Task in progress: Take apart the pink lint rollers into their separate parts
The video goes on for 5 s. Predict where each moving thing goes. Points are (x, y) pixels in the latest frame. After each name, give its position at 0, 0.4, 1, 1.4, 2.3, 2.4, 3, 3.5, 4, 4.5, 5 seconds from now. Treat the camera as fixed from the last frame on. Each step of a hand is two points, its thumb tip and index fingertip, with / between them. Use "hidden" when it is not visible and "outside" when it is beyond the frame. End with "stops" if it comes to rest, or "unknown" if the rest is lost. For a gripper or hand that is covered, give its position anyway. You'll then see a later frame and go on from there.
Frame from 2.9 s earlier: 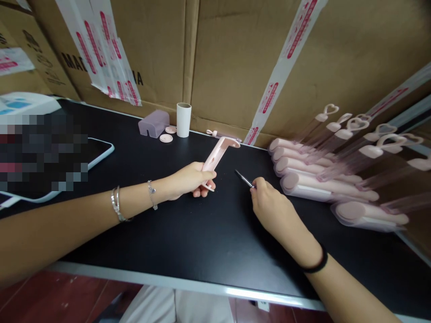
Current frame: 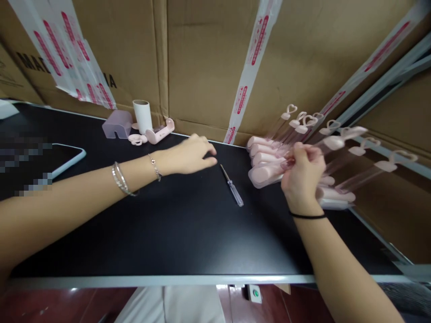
clear-handled screwdriver: (232, 187) (232, 187) (232, 187) (232, 187) (232, 187) (232, 187) (232, 187) (232, 187) (232, 187) (237, 182) (264, 172)
pink roller frame: (275, 169) (241, 187) (250, 158) (227, 150) hidden hidden (221, 181) (216, 193) (203, 175) (188, 155) (188, 155)
translucent purple roller cover: (265, 178) (223, 189) (183, 132) (171, 136) stops
white lint roll: (267, 177) (227, 189) (237, 156) (212, 149) (225, 178) (224, 183) (209, 186) (202, 190) (191, 157) (209, 183) (195, 193)
clear handle with pink heart loop: (318, 148) (277, 167) (285, 163) (266, 170) hidden hidden (218, 166) (218, 165) (211, 156) stops
left hand: (215, 160)/(214, 155) (226, 194)/(218, 173) (182, 139)/(180, 124) (215, 138)/(222, 146) (212, 168)/(221, 162) (210, 168)/(219, 164) (201, 180)/(209, 176) (195, 191)/(208, 186) (208, 158)/(203, 150) (220, 195)/(220, 168) (219, 190)/(212, 175)
right hand: (299, 145)/(300, 151) (287, 151)/(267, 165) (298, 148)/(274, 156) (254, 169)/(249, 158) (231, 180)/(236, 171) (233, 180)/(236, 181) (218, 192)/(224, 194) (218, 197)/(219, 195) (212, 182)/(211, 161) (242, 180)/(233, 184) (239, 173)/(236, 174)

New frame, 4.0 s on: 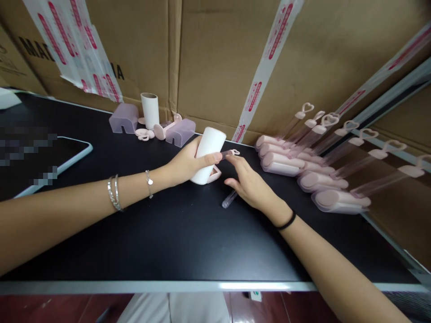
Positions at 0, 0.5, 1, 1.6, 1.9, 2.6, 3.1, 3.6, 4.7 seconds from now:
clear-handled screwdriver: (230, 198) (251, 182) (298, 174) (310, 176) (307, 181) (315, 201) (323, 173) (321, 184) (282, 205)
pink roller frame: (215, 174) (199, 153) stops
white lint roll: (208, 155) (226, 184) (209, 193) (207, 192) (209, 193) (201, 191) (206, 203) (207, 213) (198, 176)
left hand: (226, 156)/(216, 147) (239, 196)/(236, 168) (235, 191)/(226, 174) (238, 178)/(230, 173) (239, 181)/(232, 174) (223, 162)/(221, 167) (238, 179)/(226, 170) (242, 197)/(232, 183) (208, 139)/(210, 148)
right hand: (224, 181)/(223, 160) (254, 181)/(244, 184) (259, 174)/(255, 175) (266, 172)/(264, 175) (261, 178)/(259, 180) (260, 189)/(256, 189) (283, 168)/(262, 174) (270, 184)/(257, 187) (237, 204)/(231, 199)

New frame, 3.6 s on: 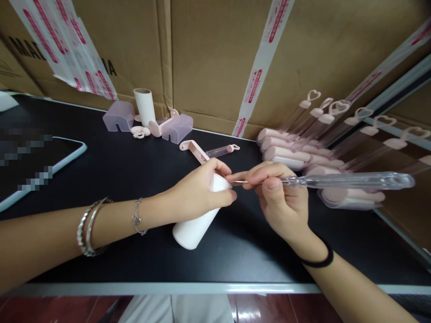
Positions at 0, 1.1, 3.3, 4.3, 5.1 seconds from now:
clear-handled screwdriver: (323, 181) (280, 204) (295, 146) (286, 144) (276, 148)
pink roller frame: (197, 151) (197, 151) (197, 151) (197, 151) (218, 169)
white lint roll: (201, 213) (190, 174) (266, 133) (224, 126) (216, 138)
round pink end cap: hidden hidden (221, 183) hidden (195, 130)
left hand: (238, 195)/(229, 180) (201, 134)/(204, 144) (210, 177)/(218, 170) (219, 137)/(214, 124) (225, 168)/(213, 157)
right hand: (267, 181)/(252, 185) (232, 203)/(225, 198) (262, 153)/(258, 154) (271, 150)/(273, 156) (266, 153)/(265, 156)

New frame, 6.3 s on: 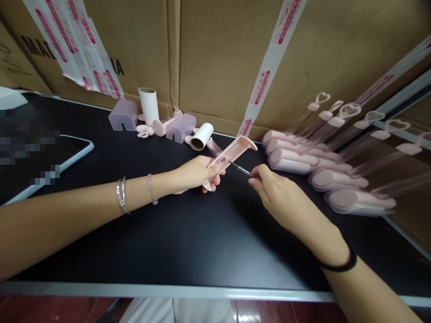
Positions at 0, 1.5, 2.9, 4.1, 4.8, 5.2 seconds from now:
clear-handled screwdriver: (253, 177) (243, 178) (238, 176) (240, 175) (246, 178) (268, 161)
pink roller frame: (228, 158) (227, 157) (227, 156) (227, 154) (230, 155) (239, 149)
clear handle with pink heart loop: (214, 148) (210, 147) (210, 147) (210, 146) (204, 138) (204, 138)
left hand: (225, 164)/(223, 175) (221, 168)/(217, 178) (219, 166)/(217, 175) (220, 165)/(219, 175) (223, 168)/(223, 176) (245, 177)/(245, 174)
right hand: (251, 181)/(252, 182) (246, 186)/(250, 191) (252, 185)/(246, 188) (244, 182)/(245, 186) (249, 181)/(253, 190) (249, 170)/(261, 173)

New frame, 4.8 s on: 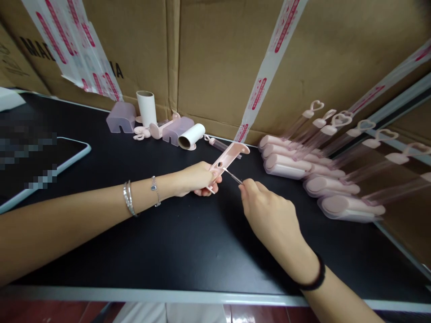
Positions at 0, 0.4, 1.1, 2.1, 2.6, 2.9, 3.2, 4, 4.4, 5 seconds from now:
clear-handled screwdriver: (240, 183) (262, 167) (263, 157) (323, 162) (303, 169) (301, 171) (298, 174) (288, 181) (242, 200) (240, 204)
pink roller frame: (226, 161) (234, 156) (252, 159) (217, 137) (216, 139) (216, 139) hidden hidden hidden hidden
pink roller frame with clear handle: (290, 161) (290, 161) (290, 161) (289, 163) (276, 161) (343, 154) (301, 160) (247, 168) (240, 184) (236, 184)
translucent purple roller cover: (284, 170) (284, 170) (284, 170) (277, 170) (256, 161) (244, 150) (216, 132) (219, 137) stops
white lint roll: (287, 170) (287, 170) (287, 170) (280, 169) (259, 161) (322, 150) (281, 158) (229, 166) (230, 187) (225, 186)
left hand: (219, 173)/(218, 181) (240, 182)/(240, 179) (226, 161)/(222, 151) (218, 153)/(214, 151) (271, 166)/(253, 157) (243, 158)/(240, 141) (246, 147)/(235, 138) (227, 172)/(235, 158) (231, 189)/(231, 177) (222, 183)/(226, 183)
right hand: (243, 186)/(247, 195) (243, 176)/(255, 179) (252, 169)/(258, 167) (301, 153)/(317, 156) (301, 150)/(289, 149) (371, 146)/(334, 148) (322, 146)/(306, 147) (258, 181)/(267, 173) (241, 191)/(245, 190) (236, 194)/(237, 195)

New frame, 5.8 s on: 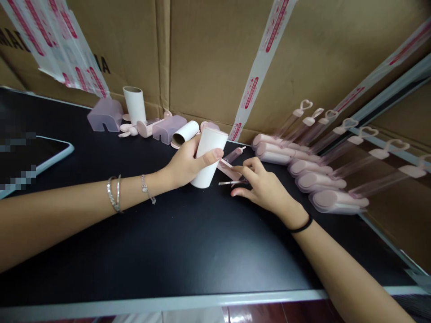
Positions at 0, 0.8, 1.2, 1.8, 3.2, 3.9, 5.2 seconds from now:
clear-handled screwdriver: (239, 182) (260, 169) (261, 164) (237, 182) (240, 169) (291, 158) (248, 195)
pink roller frame with clear handle: (230, 170) (228, 171) (228, 171) (228, 171) (233, 174) (281, 136) (206, 170)
white lint roll: (209, 158) (213, 175) (207, 167) (201, 160) (212, 180) (216, 201) (231, 155)
round pink end cap: hidden hidden (230, 152) (224, 159) stops
left hand: (223, 154)/(218, 150) (234, 177)/(223, 169) (224, 153)/(220, 159) (203, 138)/(211, 150) (227, 171)/(219, 159) (246, 211)/(242, 200) (220, 191)/(212, 187)
right hand: (231, 190)/(232, 170) (258, 172)/(258, 168) (262, 168)/(259, 163) (241, 186)/(241, 186) (247, 168)/(230, 152) (282, 156)/(280, 142) (235, 188)/(237, 174)

